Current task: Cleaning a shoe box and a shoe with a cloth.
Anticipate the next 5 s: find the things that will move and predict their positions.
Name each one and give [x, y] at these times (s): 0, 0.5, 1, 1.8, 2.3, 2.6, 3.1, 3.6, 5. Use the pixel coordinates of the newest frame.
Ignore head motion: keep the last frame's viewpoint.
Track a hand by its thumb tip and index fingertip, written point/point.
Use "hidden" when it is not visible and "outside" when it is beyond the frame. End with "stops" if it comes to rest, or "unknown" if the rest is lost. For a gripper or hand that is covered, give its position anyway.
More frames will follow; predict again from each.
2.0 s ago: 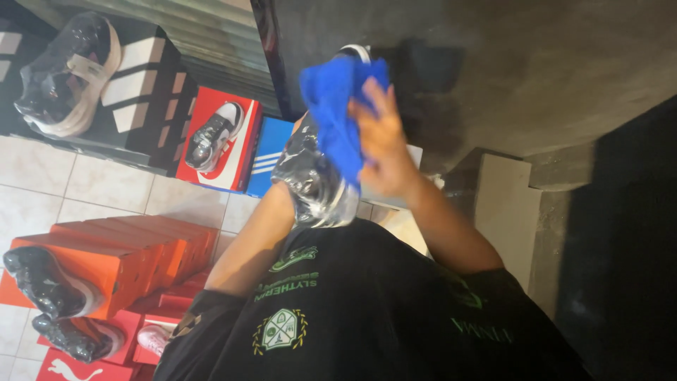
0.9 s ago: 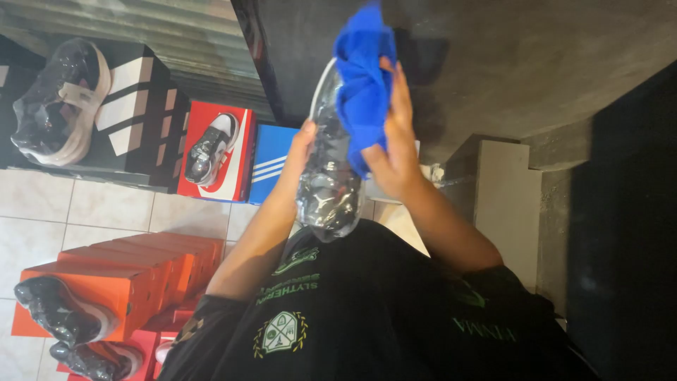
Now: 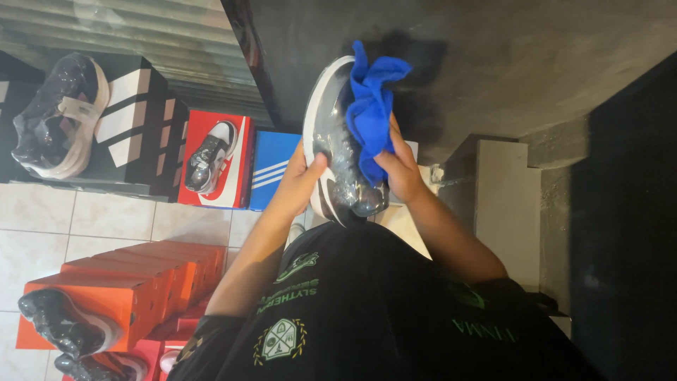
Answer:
black high-top sneaker in plastic wrap: [338, 140] [342, 156] [337, 181] [332, 170] [337, 188] [336, 177] [335, 160] [346, 183] [349, 192]
blue cloth: [373, 106] [333, 100] [318, 119] [326, 112] [344, 100] [330, 109] [361, 117] [349, 128] [361, 123]
left hand: [324, 150]/[323, 122] [327, 163]/[304, 121] [312, 155]/[317, 124] [310, 164]/[315, 133] [320, 168]/[320, 137] [315, 168]/[320, 141] [309, 147]/[316, 121] [332, 182]/[327, 141] [331, 193]/[329, 151]
right hand: [372, 149]/[374, 116] [353, 150]/[334, 106] [337, 145]/[327, 105] [339, 122]/[348, 84] [315, 148]/[306, 125] [341, 129]/[338, 101] [369, 125]/[374, 98] [362, 150]/[364, 113] [365, 155]/[381, 102]

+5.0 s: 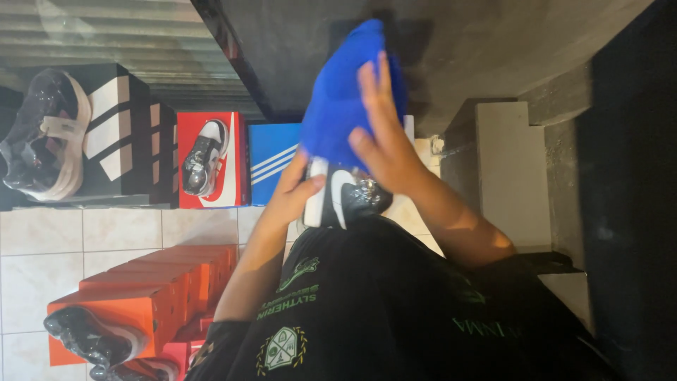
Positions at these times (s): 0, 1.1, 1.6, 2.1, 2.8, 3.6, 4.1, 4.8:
black high-top sneaker in plastic wrap: [344, 175] [352, 150] [338, 188] [310, 93] [329, 121] [336, 177] [327, 185] [326, 172]
blue cloth: [344, 101] [362, 87] [337, 117] [323, 141] [312, 109] [334, 104] [315, 109] [314, 104]
left hand: [325, 178]/[317, 135] [332, 173]/[321, 130] [329, 160]/[327, 135] [326, 158]/[323, 126] [321, 182]/[318, 141] [320, 171]/[319, 139] [311, 164]/[307, 128] [313, 161]/[311, 145]
right hand: [352, 134]/[362, 75] [369, 107]/[378, 69] [344, 160]/[329, 124] [336, 182]/[317, 147] [342, 137]/[337, 90] [341, 140]/[349, 79] [337, 151]/[339, 98] [334, 142]/[336, 99]

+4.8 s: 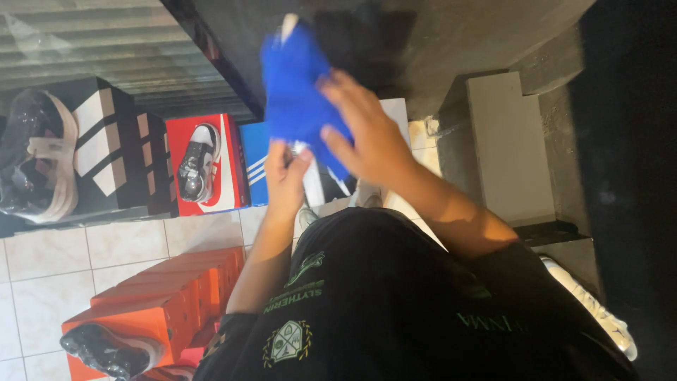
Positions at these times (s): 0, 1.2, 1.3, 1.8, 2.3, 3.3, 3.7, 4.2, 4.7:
black high-top sneaker in plastic wrap: [319, 164] [314, 118] [312, 118] [329, 135] [330, 187] [344, 136] [337, 131] [333, 141] [311, 128]
blue cloth: [298, 95] [351, 103] [353, 121] [344, 113] [328, 116] [368, 65] [362, 86] [339, 95] [325, 115]
left hand: [306, 155]/[302, 138] [304, 155]/[284, 106] [300, 154]/[280, 106] [320, 168]/[301, 119] [322, 174]/[321, 153] [320, 165]/[316, 118] [313, 143]/[309, 113] [327, 141]/[325, 116] [311, 123]/[307, 106]
right hand: [324, 132]/[321, 88] [357, 133]/[354, 92] [357, 147]/[355, 103] [347, 155]/[358, 98] [331, 154]/[344, 91] [366, 81]/[378, 53] [364, 119]/[378, 76] [345, 144]/[364, 75] [356, 167]/[333, 92]

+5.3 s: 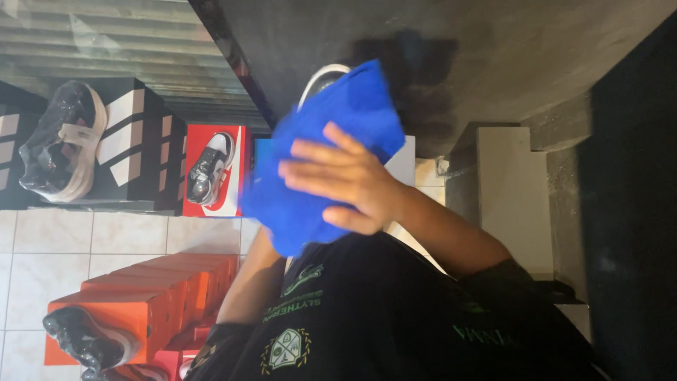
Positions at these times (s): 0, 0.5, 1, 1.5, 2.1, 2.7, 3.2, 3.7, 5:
black high-top sneaker in plastic wrap: [320, 90] [316, 134] [329, 214] [320, 148] [321, 214] [320, 216] [315, 136] [314, 128] [297, 130]
blue cloth: [317, 148] [321, 144] [328, 120] [336, 121] [329, 120] [329, 120] [340, 132] [343, 144] [330, 176]
left hand: [309, 146]/[313, 136] [301, 152]/[308, 145] [306, 157]/[315, 156] [290, 152]/[304, 159] [292, 155]/[306, 157] [305, 157]/[307, 155] [294, 153]/[304, 155] [282, 151]/[299, 141] [272, 146]/[294, 146]
right hand: [327, 216]/[288, 175] [343, 147]/[345, 101] [324, 156]/[316, 109] [340, 134]/[352, 82] [324, 156]/[316, 105] [326, 157]/[312, 118] [340, 157]/[343, 102] [349, 151]/[359, 98] [340, 195]/[331, 148]

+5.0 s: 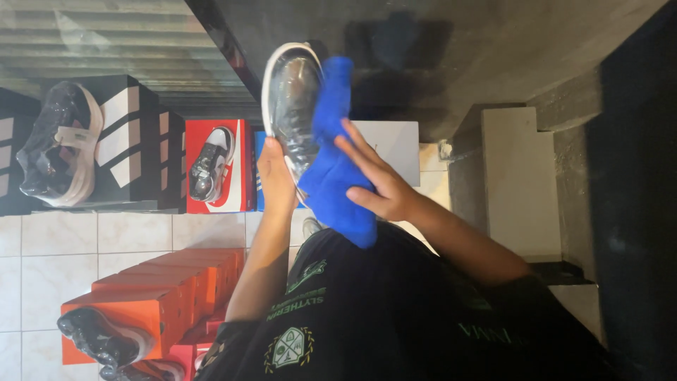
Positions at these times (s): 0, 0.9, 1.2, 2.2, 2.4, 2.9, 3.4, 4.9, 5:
black high-top sneaker in plastic wrap: [298, 122] [286, 108] [295, 95] [310, 98] [310, 87] [308, 93] [323, 111] [260, 144] [263, 146]
blue cloth: [336, 169] [337, 185] [351, 163] [339, 116] [329, 123] [376, 146] [412, 176] [369, 182] [376, 177]
left hand: [274, 140]/[296, 139] [260, 130]/[287, 121] [267, 122]/[288, 112] [297, 132]/[304, 116] [296, 125]/[298, 113] [277, 119]/[279, 109] [306, 154]/[267, 93] [277, 162]/[235, 83] [273, 163]/[239, 84]
right hand: [348, 189]/[336, 140] [344, 185]/[345, 136] [350, 190]/[371, 137] [336, 183]/[322, 167] [329, 186]/[320, 186] [352, 182]/[405, 133] [405, 124]/[404, 124] [370, 163]/[359, 144] [372, 153]/[352, 131]

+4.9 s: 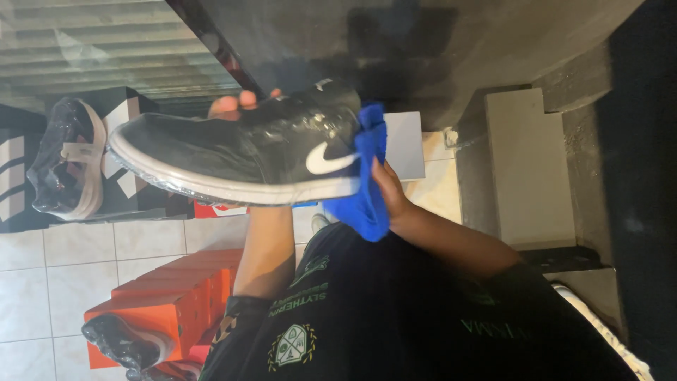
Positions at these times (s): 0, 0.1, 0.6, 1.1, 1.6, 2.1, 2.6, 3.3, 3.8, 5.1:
black high-top sneaker in plastic wrap: [254, 148] [255, 151] [315, 90] [303, 132] [313, 138] [311, 136] [326, 140] [311, 137] [315, 136] [277, 134]
blue cloth: [367, 180] [373, 175] [409, 187] [364, 149] [362, 145] [358, 143] [361, 138] [339, 125] [341, 125] [383, 177]
left hand: [269, 167]/[224, 89] [265, 168]/[227, 91] [244, 172]/[243, 98] [241, 130]/[242, 106] [279, 129]/[276, 89] [266, 131]/[285, 93] [299, 147]/[290, 105] [287, 147]/[274, 114] [292, 141]/[280, 111] [244, 142]/[235, 100]
right hand: [367, 160]/[356, 141] [367, 150]/[346, 129] [372, 221]/[366, 154] [376, 229]/[374, 140] [364, 213]/[357, 150] [363, 214]/[355, 157] [378, 172]/[369, 107] [342, 147]/[344, 93] [355, 140]/[343, 89] [386, 139]/[349, 140]

